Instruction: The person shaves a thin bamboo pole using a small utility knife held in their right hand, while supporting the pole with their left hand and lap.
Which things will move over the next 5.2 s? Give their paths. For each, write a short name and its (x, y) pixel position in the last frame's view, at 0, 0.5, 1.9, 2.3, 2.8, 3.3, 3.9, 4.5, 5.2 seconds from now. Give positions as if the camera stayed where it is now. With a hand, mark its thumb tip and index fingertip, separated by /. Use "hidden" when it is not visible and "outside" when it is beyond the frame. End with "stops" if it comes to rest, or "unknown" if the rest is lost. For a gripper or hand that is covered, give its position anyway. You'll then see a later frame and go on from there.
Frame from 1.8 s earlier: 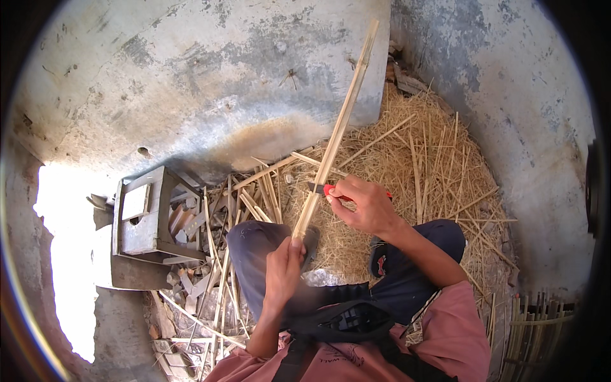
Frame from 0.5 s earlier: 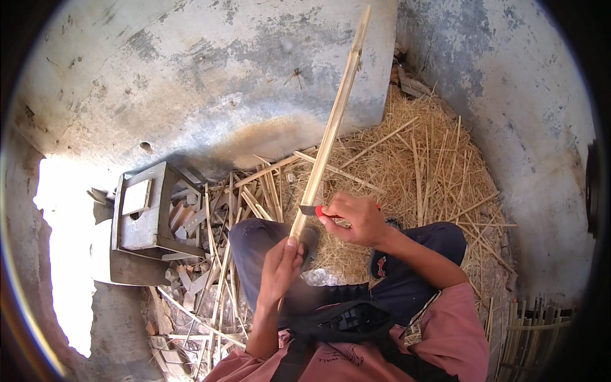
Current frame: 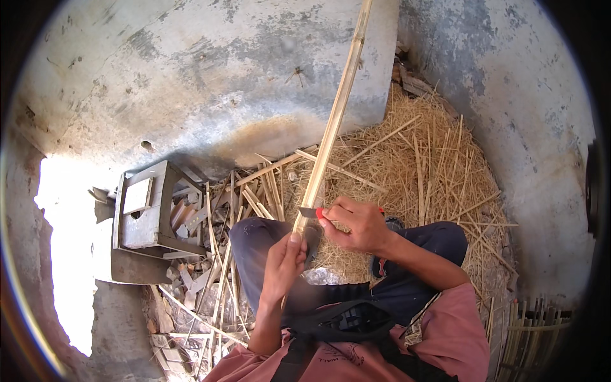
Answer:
long bamboo strip: (332, 132) (333, 131) (330, 145) (328, 157) (327, 167) (334, 178) (321, 164) (330, 158) (356, 172)
red utility knife: (329, 214) (333, 207) (339, 193) (348, 181) (355, 170) (385, 132) (397, 144) (392, 147) (393, 156)
curled bamboo shaving: hidden hidden hidden (334, 183) (345, 177) (392, 129) (395, 119) hidden hidden
left hand: (294, 233)/(305, 250) (294, 237)/(304, 255) (290, 247)/(299, 264) (290, 256)/(298, 273) (286, 266)/(294, 282) (284, 275)/(290, 290) (277, 265)/(285, 281) (282, 259)/(291, 273) (300, 261)/(304, 262)
right hand: (324, 222)/(328, 218) (328, 216)/(331, 210) (335, 201)/(340, 199) (344, 183)/(350, 181) (349, 170)/(356, 169) (381, 130)/(383, 131) (386, 144)/(399, 121) (377, 144)/(369, 133) (375, 151)/(366, 135)

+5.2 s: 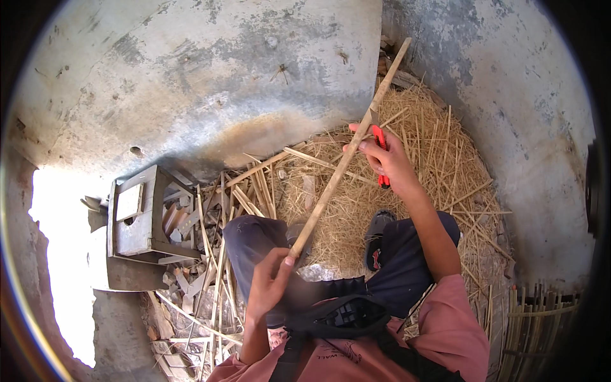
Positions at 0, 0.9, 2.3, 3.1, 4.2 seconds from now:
long bamboo strip: (343, 165) (329, 178) (336, 177) (312, 132) (310, 131)
red utility knife: (380, 148) (366, 165) (385, 154) (313, 222) (312, 221)
left hand: (292, 258)/(296, 259) (293, 243)/(279, 225) (294, 262)/(288, 249) (306, 236)/(294, 230) (308, 229)/(293, 234)
right hand: (362, 143)/(352, 128) (345, 157)/(335, 148) (365, 138)/(358, 133) (310, 230)/(310, 221) (312, 231)/(307, 226)

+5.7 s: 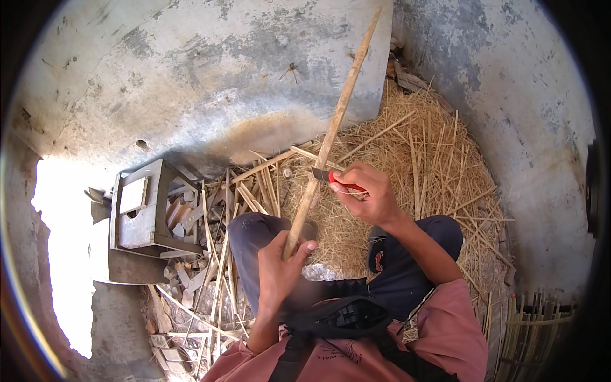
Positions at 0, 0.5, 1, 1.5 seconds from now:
long bamboo strip: (327, 143) (339, 156) (323, 140) (317, 130)
red utility knife: (342, 181) (379, 147) (316, 226) (314, 226)
left hand: (311, 241)/(303, 248) (316, 252)/(305, 252) (317, 243)/(304, 238) (310, 234)/(300, 234)
right hand: (336, 186)/(337, 180) (367, 149)/(371, 145) (312, 234)/(313, 224) (313, 235)/(306, 229)

